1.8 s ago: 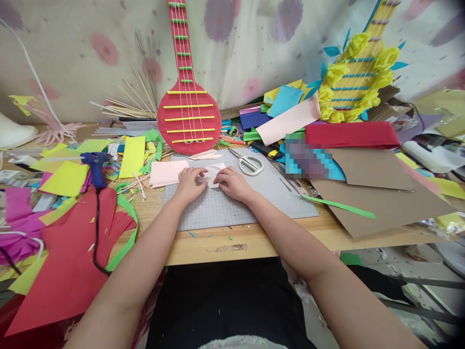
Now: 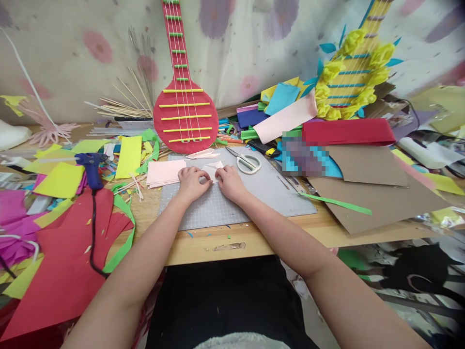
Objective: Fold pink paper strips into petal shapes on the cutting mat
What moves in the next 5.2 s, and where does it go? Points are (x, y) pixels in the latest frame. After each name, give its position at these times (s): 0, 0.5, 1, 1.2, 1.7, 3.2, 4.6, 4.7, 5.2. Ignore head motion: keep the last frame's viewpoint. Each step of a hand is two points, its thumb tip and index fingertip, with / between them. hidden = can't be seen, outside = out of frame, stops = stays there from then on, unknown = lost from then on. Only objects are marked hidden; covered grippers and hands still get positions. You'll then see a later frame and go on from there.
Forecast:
left hand: (211, 181)/(209, 181) (195, 184)/(206, 176) (207, 181)/(210, 183) (210, 184)/(216, 185) (209, 179)/(212, 166) (211, 179)/(211, 180) (210, 178)/(212, 178) (210, 178)/(212, 177) (212, 183)/(212, 178)

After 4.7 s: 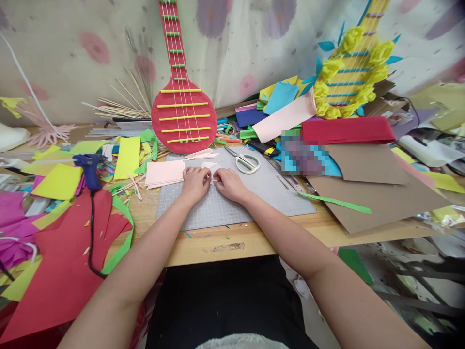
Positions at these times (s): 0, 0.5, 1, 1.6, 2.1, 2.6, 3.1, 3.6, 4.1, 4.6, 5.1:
left hand: (209, 179)/(211, 177) (211, 183)/(211, 178) (201, 182)/(210, 178) (191, 179)/(202, 166) (196, 181)/(202, 169) (200, 184)/(208, 170) (204, 180)/(207, 170) (207, 175)/(203, 165) (205, 177)/(205, 170) (206, 177)/(208, 176) (210, 177)/(209, 177)

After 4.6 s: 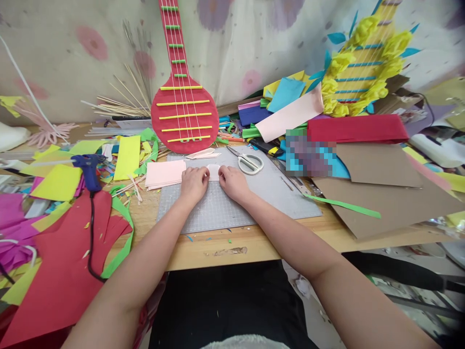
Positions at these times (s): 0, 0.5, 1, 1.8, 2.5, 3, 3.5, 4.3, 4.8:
left hand: (207, 178)/(209, 177) (212, 178)/(211, 178) (203, 179)/(210, 177) (204, 168)/(206, 159) (208, 166)/(208, 164) (218, 178)/(213, 165) (205, 174)/(209, 166) (212, 173)/(210, 167) (210, 175)/(206, 164)
right hand: (221, 176)/(218, 175) (215, 179)/(219, 175) (225, 179)/(220, 176) (231, 175)/(232, 174) (231, 171)/(232, 169) (220, 173)/(215, 167) (232, 172)/(226, 171) (226, 172)/(226, 169) (226, 171)/(226, 171)

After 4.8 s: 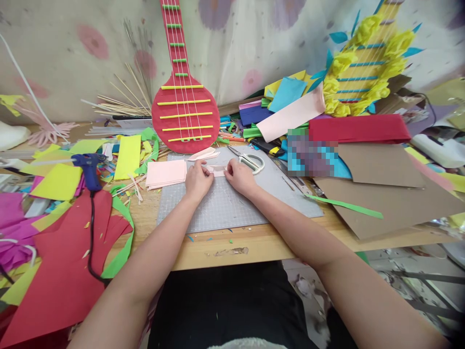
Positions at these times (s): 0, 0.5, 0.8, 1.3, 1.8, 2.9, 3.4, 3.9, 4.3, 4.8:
left hand: (210, 174)/(207, 164) (211, 174)/(213, 172) (214, 174)/(215, 174) (210, 175)/(215, 175) (210, 176)/(213, 168) (214, 170)/(215, 169) (212, 173)/(215, 172) (211, 175)/(215, 175) (207, 181)/(213, 180) (212, 180)/(209, 178)

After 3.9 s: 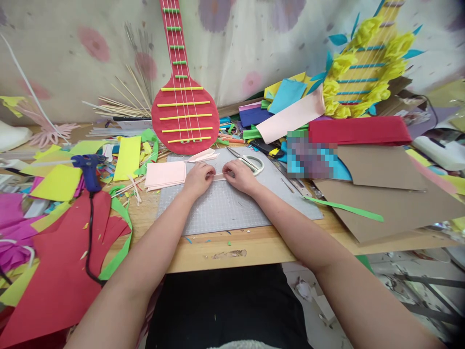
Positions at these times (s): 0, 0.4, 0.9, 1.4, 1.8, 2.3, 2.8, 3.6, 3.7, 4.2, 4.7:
pale pink folded paper piece: (219, 176) (217, 180) (216, 179) (216, 168) stops
left hand: (210, 176)/(215, 176) (207, 183)/(212, 181) (211, 181)/(209, 179) (218, 167)/(215, 167) (218, 168)/(215, 168) (218, 169)/(216, 167) (221, 166)/(219, 164) (213, 160)/(214, 162) (208, 159)/(209, 160) (211, 161)/(214, 162) (205, 159)/(207, 161)
right hand: (226, 174)/(224, 174) (224, 181)/(223, 180) (223, 181)/(223, 179) (221, 172)/(224, 167) (221, 173)/(223, 169) (220, 174)/(223, 168) (217, 171)/(224, 165) (218, 172)/(225, 167) (219, 171)/(225, 169) (221, 168)/(223, 174) (224, 169)/(229, 173)

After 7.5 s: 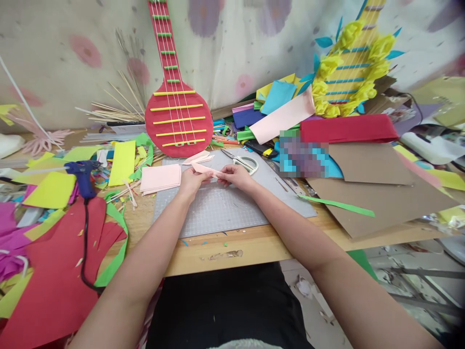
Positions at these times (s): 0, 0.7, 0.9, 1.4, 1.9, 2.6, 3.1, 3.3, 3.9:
pale pink folded paper piece: (207, 171) (201, 170) (209, 166) (215, 160) stops
left hand: (216, 173)/(209, 169) (193, 169)/(188, 166) (203, 167)/(194, 161) (209, 160)/(207, 151) (178, 185)/(176, 179) (171, 180)/(172, 177) (163, 178)/(166, 172) (164, 176)/(164, 171) (165, 175)/(163, 170)
right hand: (213, 175)/(219, 177) (232, 166)/(233, 166) (245, 166)/(248, 159) (249, 163)/(253, 159) (248, 159)/(251, 157) (249, 159)/(249, 160) stops

